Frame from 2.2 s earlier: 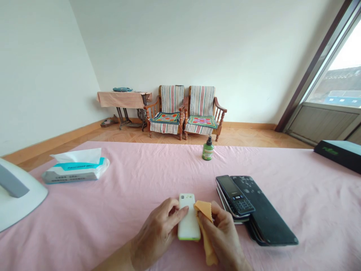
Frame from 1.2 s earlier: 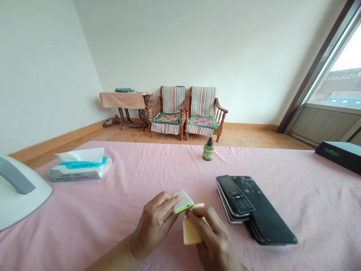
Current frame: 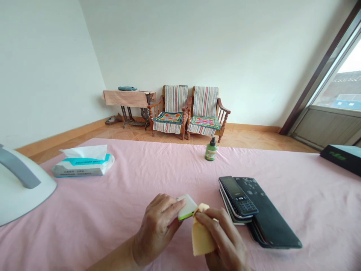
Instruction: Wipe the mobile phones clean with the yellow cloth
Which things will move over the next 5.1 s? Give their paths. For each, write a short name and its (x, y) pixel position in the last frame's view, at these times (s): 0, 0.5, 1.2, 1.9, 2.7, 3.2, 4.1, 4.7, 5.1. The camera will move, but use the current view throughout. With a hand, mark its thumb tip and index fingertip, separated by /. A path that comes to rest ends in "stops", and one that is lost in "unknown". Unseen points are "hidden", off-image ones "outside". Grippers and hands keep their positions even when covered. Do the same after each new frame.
white keypad phone with green edge: (186, 207) (187, 206) (187, 208) (193, 218) (192, 219) stops
yellow cleaning cloth: (202, 233) (205, 229) (202, 232) (205, 223) (193, 208) (191, 214) (187, 207) (188, 212) (188, 201)
left hand: (183, 213)/(190, 202) (183, 210)/(190, 201) (184, 214)/(191, 202) (182, 230)/(198, 222) (197, 252)/(191, 197) (190, 253)/(191, 195) (189, 253)/(186, 192) (187, 250)/(186, 194) (187, 250)/(187, 194)
right hand: (210, 231)/(197, 217) (212, 229)/(196, 215) (208, 231)/(195, 218) (213, 225)/(198, 215) (202, 212)/(190, 211) (201, 218)/(188, 217) (198, 217)/(182, 207) (188, 220)/(183, 217) (187, 216)/(180, 214)

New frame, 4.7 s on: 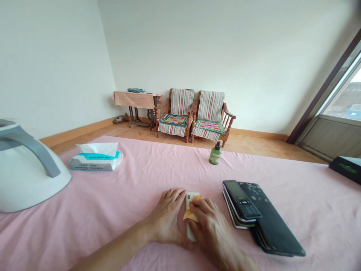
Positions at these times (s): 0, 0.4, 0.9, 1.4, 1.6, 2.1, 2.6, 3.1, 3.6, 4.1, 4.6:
yellow cleaning cloth: (192, 211) (193, 201) (193, 202) (191, 211) (191, 202) (193, 196) (191, 199) (192, 199) (195, 205) (192, 211) (197, 208)
left hand: (190, 247)/(190, 194) (190, 247)/(191, 194) (191, 246)/(191, 194) (188, 237)/(191, 195) (190, 243)/(191, 196) (191, 249)/(190, 194) stops
right hand: (192, 218)/(187, 215) (190, 215)/(184, 212) (191, 214)/(183, 213) (188, 225)/(186, 235) (189, 216)/(183, 219) (192, 212)/(184, 204) (194, 215)/(185, 197) (196, 215)/(186, 196) (198, 219)/(188, 204) (197, 221)/(187, 216) (199, 225)/(189, 219)

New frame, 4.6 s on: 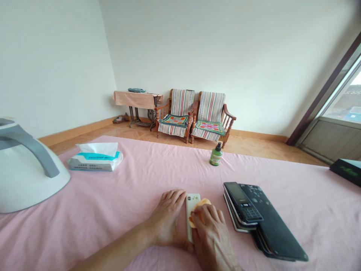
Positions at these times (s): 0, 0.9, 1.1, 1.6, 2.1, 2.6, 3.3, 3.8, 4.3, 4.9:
yellow cleaning cloth: (197, 210) (198, 212) (198, 213) (193, 214) (195, 208) (193, 212) (191, 204) (190, 205) (189, 231) (193, 230)
right hand: (200, 228)/(190, 222) (196, 226)/(190, 224) (196, 234)/(188, 224) (195, 232)/(190, 219) (200, 220)/(192, 220) (200, 217)/(190, 217) (196, 210)/(185, 207) (195, 210)/(184, 206) (191, 234)/(180, 237) (200, 235)/(189, 239)

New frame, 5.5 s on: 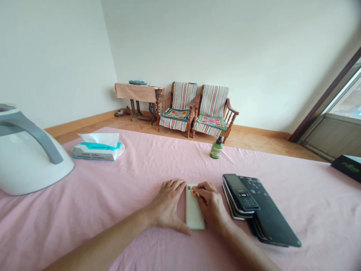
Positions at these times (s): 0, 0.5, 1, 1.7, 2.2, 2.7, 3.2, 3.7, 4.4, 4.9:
yellow cleaning cloth: (195, 192) (195, 220) (192, 199) (195, 222) (192, 224) (193, 226) (196, 230) (189, 186) (208, 217) (205, 210)
left hand: (192, 237)/(191, 185) (191, 236)/(190, 184) (192, 238)/(191, 185) (190, 237)/(191, 184) (190, 236)/(191, 184) (192, 236)/(191, 184) (192, 236)/(190, 184) (191, 235)/(191, 185) (190, 238)/(191, 185) (193, 231)/(199, 204)
right hand: (200, 194)/(191, 196) (203, 221)/(189, 219) (197, 200)/(186, 198) (201, 224)/(188, 228) (199, 223)/(190, 231) (199, 226)/(191, 234) (205, 229)/(192, 232) (194, 189)/(183, 189) (209, 220)/(202, 225) (199, 200)/(200, 212)

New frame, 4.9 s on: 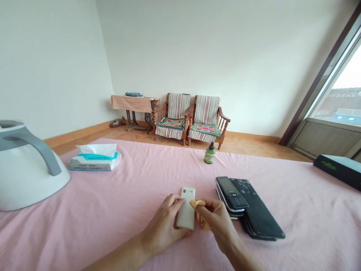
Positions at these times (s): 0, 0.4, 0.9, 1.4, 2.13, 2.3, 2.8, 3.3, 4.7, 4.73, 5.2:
white keypad phone with green edge: (186, 209) (185, 206) (189, 212) (186, 206) (187, 218) (183, 219) (183, 218) (183, 219) (186, 209) stops
yellow cleaning cloth: (199, 211) (202, 207) (197, 196) (199, 204) (192, 219) (187, 222) (187, 200) (184, 206) (210, 228) stops
left hand: (189, 233)/(194, 206) (181, 226)/(191, 209) (180, 230)/(193, 213) (182, 212)/(182, 198) (186, 252)/(188, 193) (181, 250)/(189, 193) (180, 250)/(187, 186) (180, 251)/(187, 188) (184, 224)/(187, 209) stops
right hand: (193, 201)/(195, 213) (198, 198)/(196, 205) (200, 201)/(193, 197) (201, 207)/(193, 203) (200, 226)/(187, 225) (196, 231)/(183, 232) (193, 205)/(184, 209) (190, 210)/(179, 212) (220, 233)/(207, 233) stops

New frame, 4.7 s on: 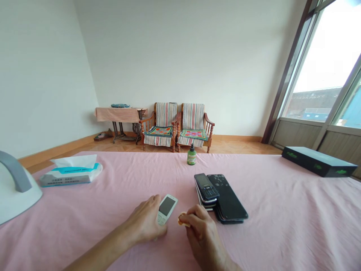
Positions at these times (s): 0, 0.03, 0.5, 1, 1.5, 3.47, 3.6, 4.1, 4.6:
white keypad phone with green edge: (165, 210) (165, 210) (165, 208) (189, 188) (204, 184) (206, 184) (206, 184) (206, 184) (203, 184)
yellow cleaning cloth: (183, 221) (183, 221) (183, 220) (220, 189) (226, 190) (228, 188) (230, 188) (224, 194) (221, 196)
left hand: (162, 224)/(165, 210) (162, 224)/(165, 210) (161, 224)/(167, 208) (193, 187)/(191, 185) (210, 190)/(209, 182) unknown
right hand: (192, 224)/(178, 226) (192, 224)/(178, 226) (191, 224)/(177, 224) (222, 197)/(216, 189) (223, 183)/(219, 182) (223, 177)/(221, 179) (227, 176)/(225, 178) (219, 182)/(216, 183) (215, 183)/(212, 186)

